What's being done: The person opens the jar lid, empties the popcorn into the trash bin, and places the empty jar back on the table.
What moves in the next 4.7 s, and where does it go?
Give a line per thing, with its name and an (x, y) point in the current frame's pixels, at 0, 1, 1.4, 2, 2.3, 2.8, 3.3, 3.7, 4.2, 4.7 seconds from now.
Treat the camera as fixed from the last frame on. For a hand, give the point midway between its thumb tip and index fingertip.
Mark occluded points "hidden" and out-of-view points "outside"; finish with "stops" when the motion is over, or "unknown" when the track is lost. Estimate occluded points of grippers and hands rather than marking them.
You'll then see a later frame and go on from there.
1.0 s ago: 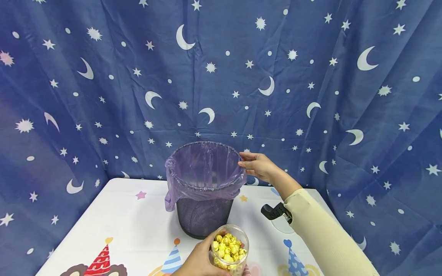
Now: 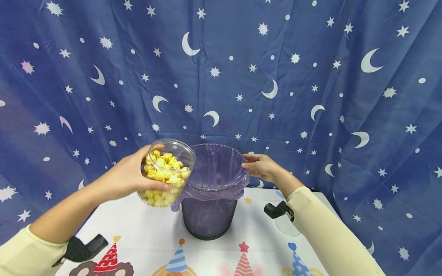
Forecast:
clear plastic jar: (166, 174) (179, 146) stops
yellow popcorn: (166, 176) (185, 149) (185, 150) (186, 151) (186, 152) (185, 152) (185, 153) (186, 154) (188, 157) (208, 219)
left hand: (166, 166) (188, 144) (188, 145) (188, 147) stops

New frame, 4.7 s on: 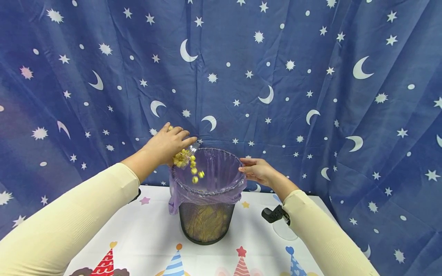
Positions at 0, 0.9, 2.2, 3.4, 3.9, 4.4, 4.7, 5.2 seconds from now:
clear plastic jar: (180, 147) (179, 148) (179, 147) hidden (175, 148) (167, 149) (161, 156) (154, 175)

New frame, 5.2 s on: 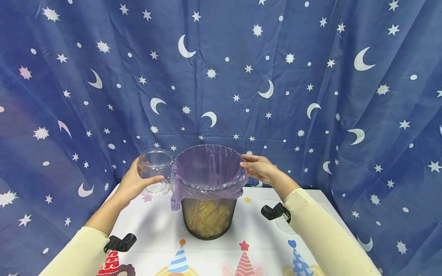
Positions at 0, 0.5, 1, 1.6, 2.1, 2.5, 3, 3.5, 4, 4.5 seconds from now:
clear plastic jar: (155, 172) (163, 206) (188, 235) (218, 246) (227, 251) stops
left hand: (152, 165) (160, 200) (186, 232) (215, 243) (223, 247) (224, 250) (225, 250) (217, 236) (173, 148) (178, 157)

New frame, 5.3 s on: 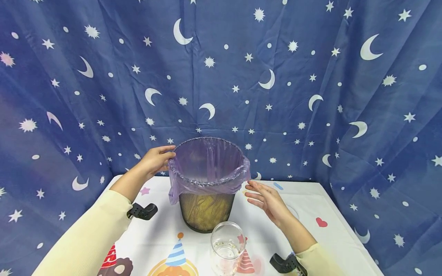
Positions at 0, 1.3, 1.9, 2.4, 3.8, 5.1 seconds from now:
clear plastic jar: (227, 248) (227, 248) (226, 247) (228, 247) (263, 211) (262, 211)
right hand: (251, 183) (235, 246) (231, 246) (233, 245) (267, 208) (267, 209)

